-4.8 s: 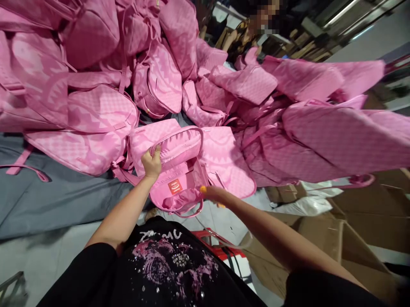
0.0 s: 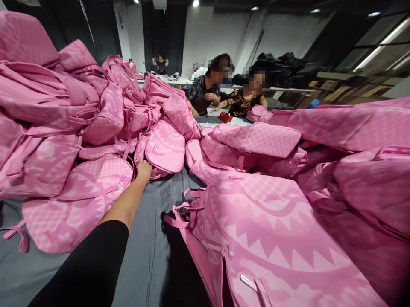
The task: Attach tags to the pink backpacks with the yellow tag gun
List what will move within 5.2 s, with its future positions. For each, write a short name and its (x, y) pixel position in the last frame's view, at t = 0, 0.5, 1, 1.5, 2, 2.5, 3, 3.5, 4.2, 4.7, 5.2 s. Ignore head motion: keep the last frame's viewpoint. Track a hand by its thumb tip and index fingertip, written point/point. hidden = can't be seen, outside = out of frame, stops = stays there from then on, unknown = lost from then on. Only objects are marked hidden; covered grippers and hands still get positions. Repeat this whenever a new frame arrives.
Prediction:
yellow tag gun: hidden hidden outside outside (142, 287) (131, 228) (164, 263) outside outside outside outside
pink shark-print backpack: (161, 148) (129, 191) (73, 258) (99, 238) (93, 256) (101, 251) (101, 252) (108, 243) (105, 256) (123, 256) (120, 255)
left hand: (152, 173)/(151, 168) (65, 160)/(79, 172) outside (78, 266)/(75, 239) (43, 267)/(58, 282) (55, 258)/(61, 277) (91, 304)/(96, 264) (96, 279)/(105, 284) (57, 273)/(60, 278) (83, 266)/(101, 284) (70, 263)/(98, 269)

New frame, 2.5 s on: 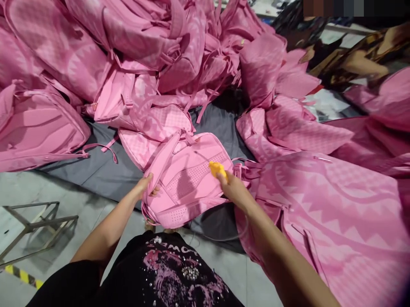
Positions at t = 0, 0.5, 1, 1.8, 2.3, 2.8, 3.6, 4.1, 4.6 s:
yellow tag gun: (218, 171) (241, 199) (270, 243) (200, 264) (197, 239) (205, 257) (190, 269) (190, 270) (203, 273)
pink shark-print backpack: (186, 179) (186, 179) (187, 176) (193, 182) (200, 187) (200, 185) (199, 186) (197, 186) (207, 189)
left hand: (152, 174)/(158, 185) (180, 204)/(181, 185) (179, 193)/(181, 198) (160, 182)/(161, 185) (170, 184)/(182, 197) (167, 179)/(179, 188) (176, 192)/(179, 193) (181, 214)/(198, 204) (195, 245)/(195, 239)
right hand: (210, 179)/(209, 182) (246, 193)/(247, 198) (262, 245)/(259, 256) (201, 273)/(201, 273) (192, 242)/(196, 241) (201, 262)/(202, 263) (185, 272)/(188, 275) (189, 277)/(188, 274) (198, 280)/(200, 268)

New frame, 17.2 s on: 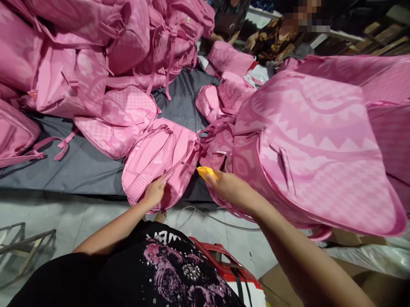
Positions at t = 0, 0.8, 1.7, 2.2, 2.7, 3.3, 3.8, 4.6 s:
yellow tag gun: (207, 173) (181, 218) (177, 219) (176, 220) (167, 226) (156, 232) (163, 233) (177, 234)
left hand: (166, 182)/(167, 178) (136, 166)/(139, 171) (123, 164)/(133, 170) (122, 164)/(133, 169) (128, 164)/(138, 168) (135, 172)/(138, 171) (142, 193)/(156, 183) (146, 230)/(155, 212)
right hand: (210, 171)/(215, 170) (178, 222)/(181, 226) (176, 222)/(176, 225) (174, 224)/(175, 227) unknown

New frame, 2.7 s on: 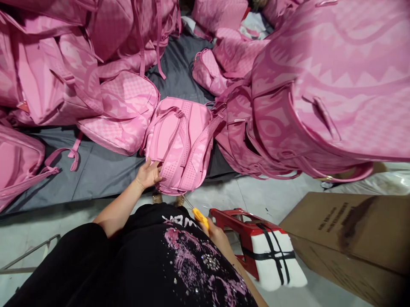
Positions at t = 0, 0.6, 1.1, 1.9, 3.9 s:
yellow tag gun: (204, 206) (195, 214) (203, 213) (218, 211) hidden
pink shark-print backpack: (180, 145) (180, 146) (182, 148) (184, 148) (186, 131)
left hand: (150, 158)/(162, 160) (161, 164)/(161, 162) (171, 183)/(181, 169) (189, 214)/(191, 196) (185, 114)/(178, 122)

